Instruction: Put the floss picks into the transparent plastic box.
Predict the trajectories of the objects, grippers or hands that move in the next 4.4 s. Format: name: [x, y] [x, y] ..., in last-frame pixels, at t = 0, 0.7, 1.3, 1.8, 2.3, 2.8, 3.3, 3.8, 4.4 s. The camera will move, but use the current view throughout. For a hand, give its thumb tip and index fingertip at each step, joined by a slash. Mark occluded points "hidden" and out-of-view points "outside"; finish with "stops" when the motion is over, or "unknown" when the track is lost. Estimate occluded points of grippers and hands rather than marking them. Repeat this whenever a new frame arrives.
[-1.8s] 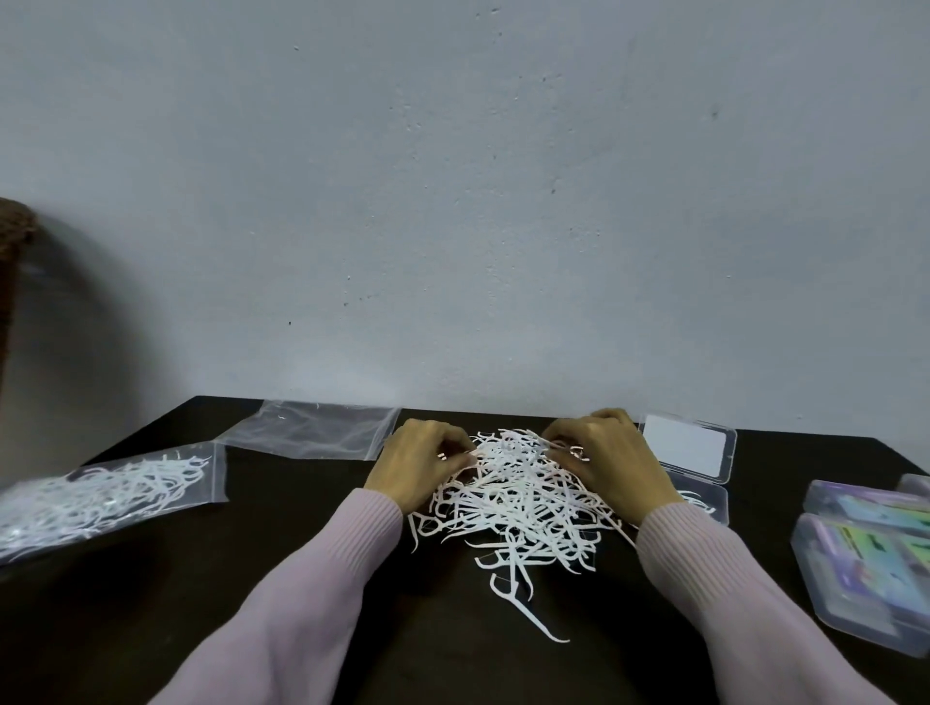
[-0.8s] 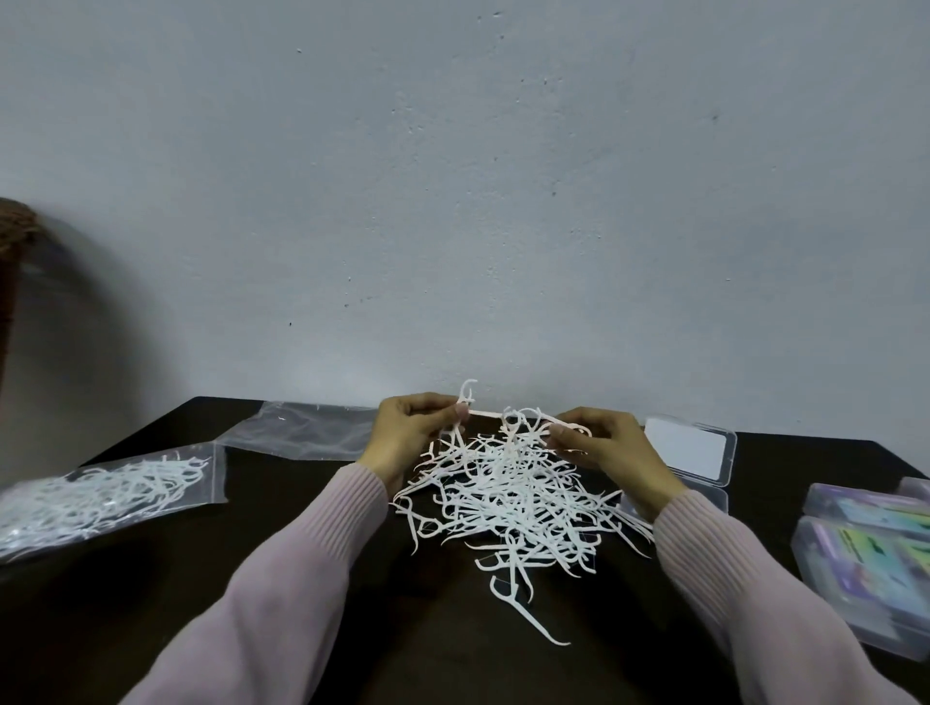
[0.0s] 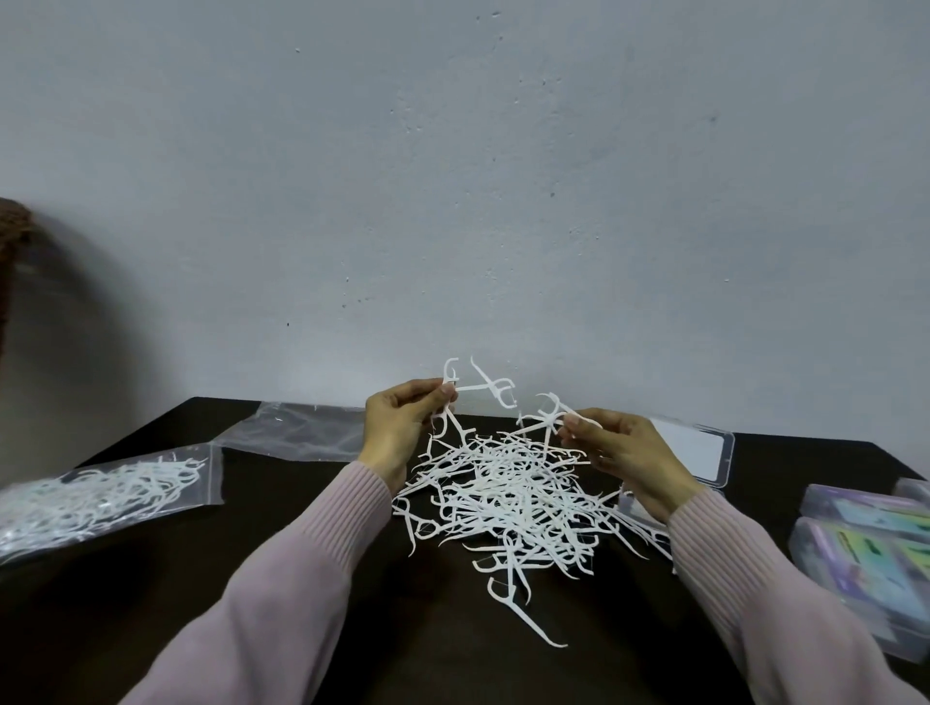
bunch of white floss picks: [462, 392] [561, 399] [605, 407] [603, 408] [625, 417] [608, 415] [658, 436] [627, 427] [665, 442]
bunch of white floss picks: [559, 414] [690, 446] [673, 487] [668, 497] hidden hidden hidden hidden hidden
left hand: [450, 388]/[449, 381] [550, 391]/[549, 386] [597, 399]/[595, 394] [593, 402]/[592, 396] [615, 410]/[614, 407] [604, 409]/[602, 403] [658, 433]/[654, 424] [639, 422]/[627, 416] [674, 430]/[664, 428]
right hand: [563, 415]/[556, 420] [688, 449]/[686, 444] [691, 484]/[677, 463] [697, 499]/[675, 486] [662, 455]/[667, 436] [675, 465]/[672, 435] [695, 440]/[692, 435] [690, 473]/[684, 464] [661, 474]/[661, 464]

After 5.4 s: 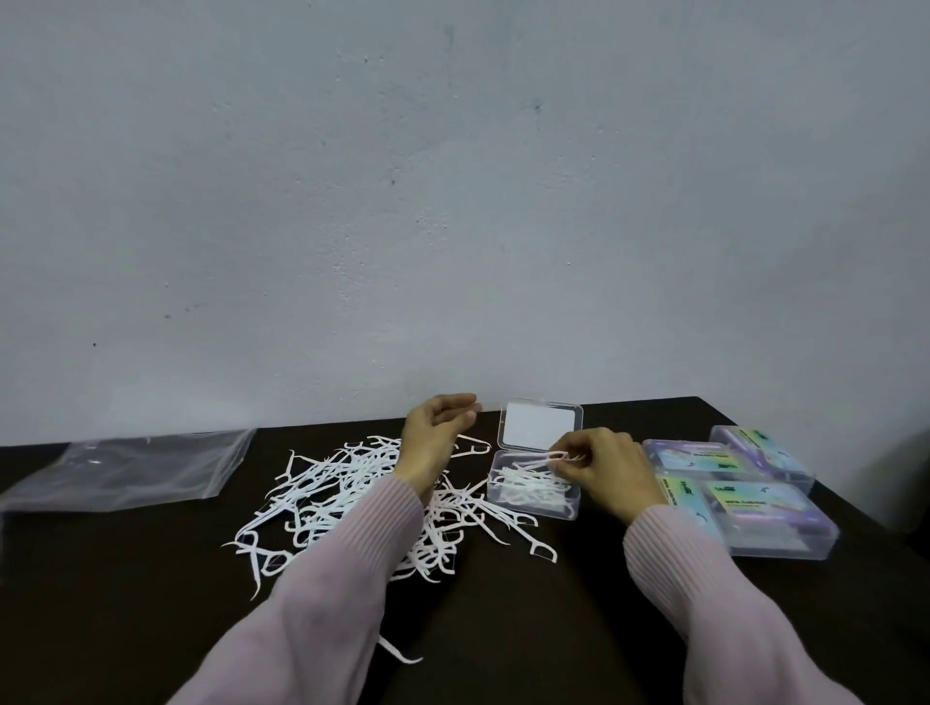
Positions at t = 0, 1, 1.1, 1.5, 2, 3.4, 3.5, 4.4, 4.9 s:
bunch of white floss picks: hidden hidden hidden hidden hidden [329, 507] [329, 507] [351, 431] [478, 414]
bunch of white floss picks: hidden hidden hidden hidden hidden [419, 500] [422, 496] [441, 433] [553, 437]
pile of white floss picks: [371, 509] [371, 509] [371, 509] [362, 514] [370, 510] [370, 535] stops
left hand: [473, 417]/[476, 398] [334, 465]/[351, 456] [309, 467]/[325, 462] [326, 484]/[328, 460] [313, 451]/[315, 439] [330, 518]/[333, 496] [330, 519]/[332, 497] [357, 448]/[352, 431] [487, 427]/[482, 410]
right hand: [545, 458]/[546, 447] [439, 488]/[431, 459] [420, 506]/[423, 455] [397, 504]/[411, 463] [421, 445]/[453, 419] [413, 509]/[415, 480] [419, 503]/[417, 481] [443, 440]/[442, 423] [554, 442]/[547, 427]

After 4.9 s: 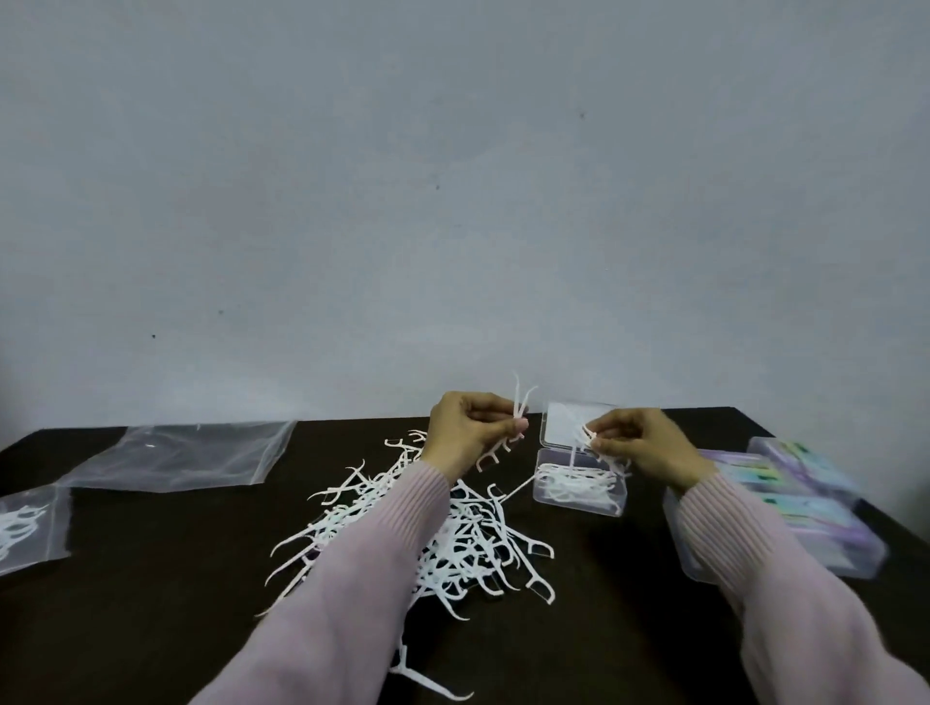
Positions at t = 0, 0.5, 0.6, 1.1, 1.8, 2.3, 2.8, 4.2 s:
bunch of white floss picks: [516, 416] [565, 441] [570, 446] [557, 461] [549, 463] [536, 445] [551, 464] hidden
bunch of white floss picks: [589, 442] [595, 467] hidden hidden hidden hidden hidden hidden
white floss pick: hidden [650, 509] [650, 509] [650, 509] [640, 500] [609, 453] [595, 473] hidden
left hand: [525, 429]/[520, 412] [576, 449]/[571, 430] [582, 458]/[578, 435] [552, 452]/[564, 437] [549, 457]/[555, 444] [526, 418]/[530, 397] [546, 451]/[548, 432] [506, 442]/[518, 431]
right hand: [590, 447]/[583, 431] [610, 448]/[595, 437] [625, 455]/[611, 450] [633, 487]/[647, 450] [610, 474]/[627, 463] [614, 450]/[613, 446] [604, 461]/[605, 458] [568, 461]/[546, 460]

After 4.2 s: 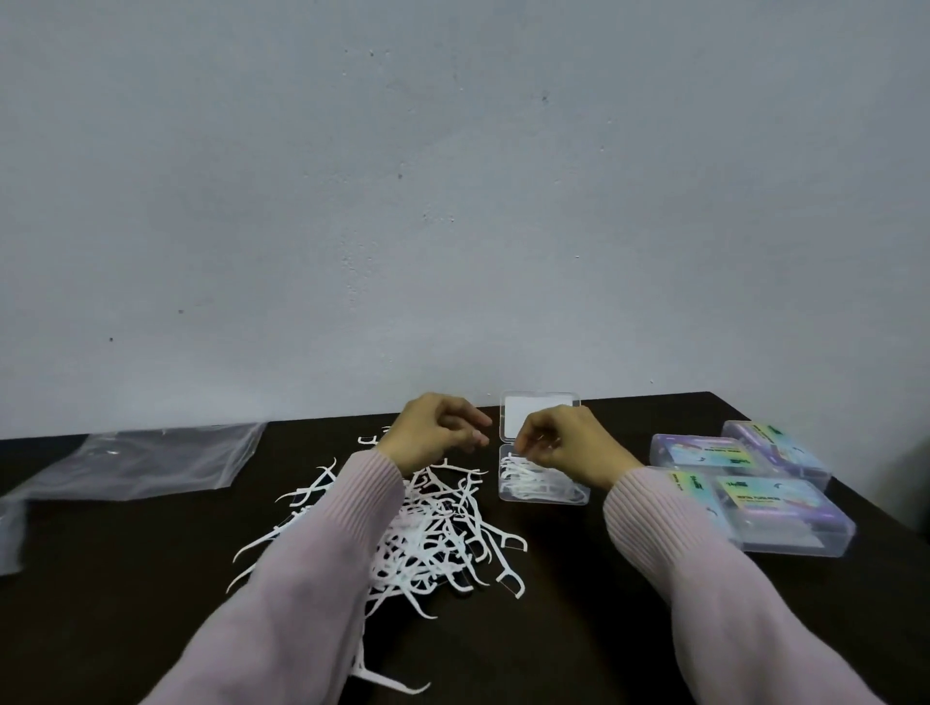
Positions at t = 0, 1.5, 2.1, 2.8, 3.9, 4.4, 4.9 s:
bunch of white floss picks: hidden hidden [321, 503] [313, 454] [472, 393] [532, 416] [542, 442]
bunch of white floss picks: hidden hidden [386, 540] [389, 542] [536, 405] [565, 420] [570, 425]
left hand: [475, 435]/[488, 424] [318, 536]/[329, 517] [319, 504]/[318, 494] [312, 480]/[311, 465] [478, 410]/[472, 399] [528, 433]/[524, 422] [527, 445]/[533, 427]
right hand: [538, 452]/[517, 452] [408, 487]/[404, 481] [370, 528]/[381, 511] [378, 541]/[384, 526] [534, 404]/[530, 406] [555, 408]/[559, 407] [558, 410]/[560, 410]

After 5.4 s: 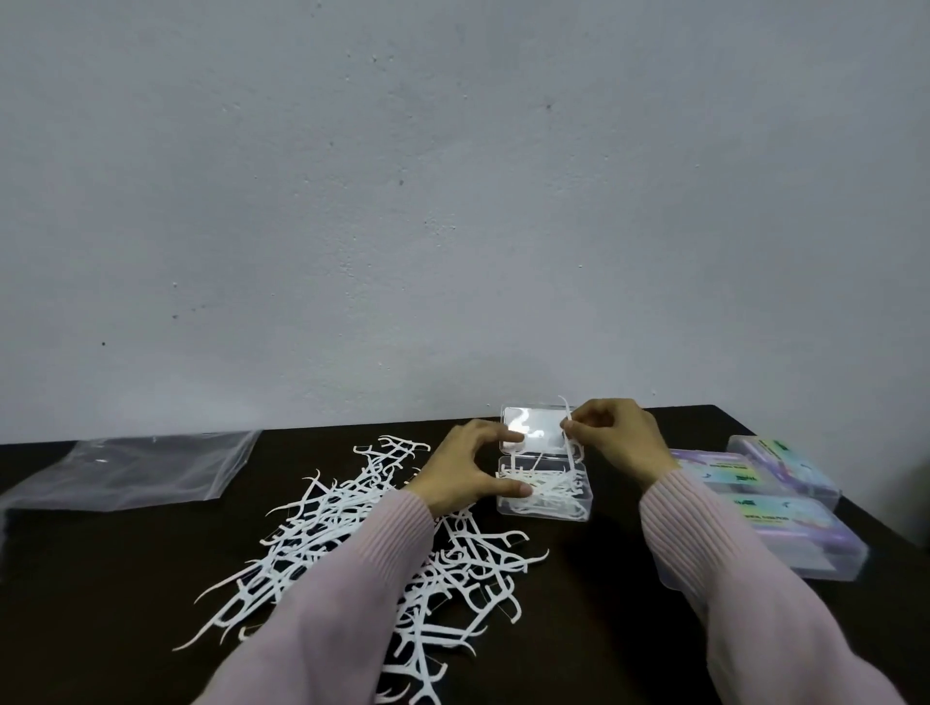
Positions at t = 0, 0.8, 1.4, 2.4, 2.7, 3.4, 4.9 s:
bunch of white floss picks: [568, 439] [551, 451] [536, 458] [567, 482] [567, 482] [566, 487] hidden
left hand: [533, 488]/[525, 433] [520, 478]/[517, 457] [537, 475]/[520, 429] [524, 473]/[541, 465] [537, 466]/[534, 446] [553, 483]/[544, 460] [434, 462]/[450, 462]
right hand: [561, 420]/[563, 416] [559, 439]/[566, 431] [552, 453]/[545, 427] [578, 421]/[578, 422] [571, 446]/[573, 442] [588, 488]/[587, 484] [565, 463]/[547, 462]

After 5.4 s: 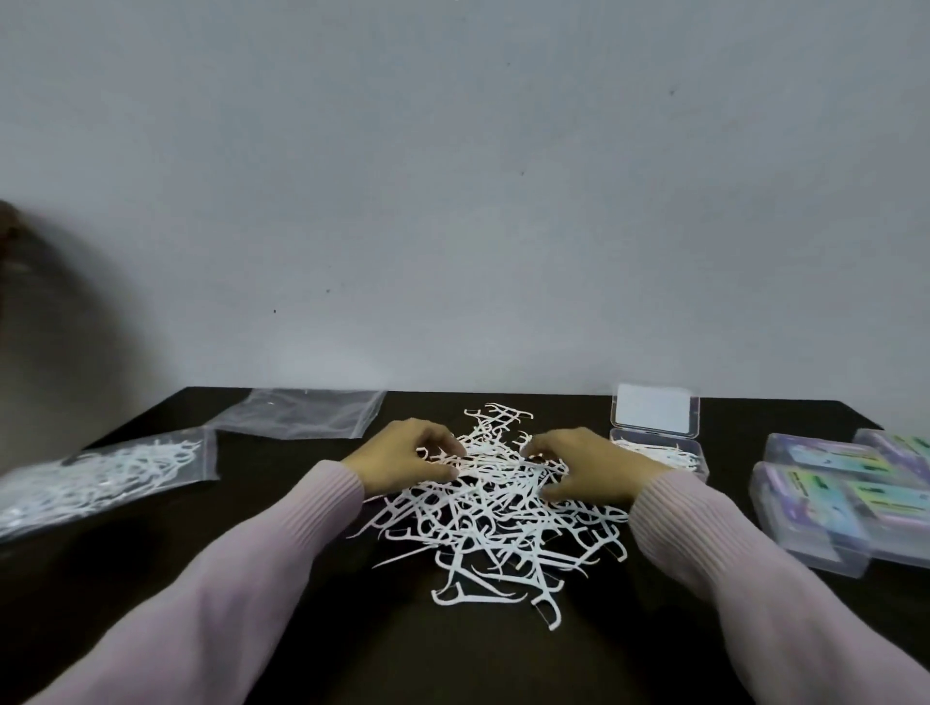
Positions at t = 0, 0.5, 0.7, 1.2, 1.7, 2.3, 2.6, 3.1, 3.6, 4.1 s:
bunch of white floss picks: hidden hidden [454, 482] [460, 475] [471, 428] [583, 398] [620, 395] [658, 422] [652, 446] [652, 446]
bunch of white floss picks: hidden [529, 484] [524, 484] [526, 485] [557, 456] [650, 422] [655, 443] hidden hidden hidden
left hand: [463, 472]/[469, 453] [451, 500]/[458, 467] [459, 494]/[459, 465] [464, 476]/[463, 464] [472, 437]/[473, 422] [580, 415]/[579, 404] [616, 415]/[614, 404] [656, 432]/[653, 420] [643, 446]/[643, 412] [634, 444]/[636, 434]
right hand: [532, 486]/[515, 449] [512, 481]/[517, 466] [511, 484]/[512, 467] [518, 488]/[517, 475] [540, 467]/[542, 464] [658, 426]/[651, 419] [660, 441]/[652, 430] [700, 439]/[687, 424] [695, 445]/[684, 428] [676, 445]/[670, 436]

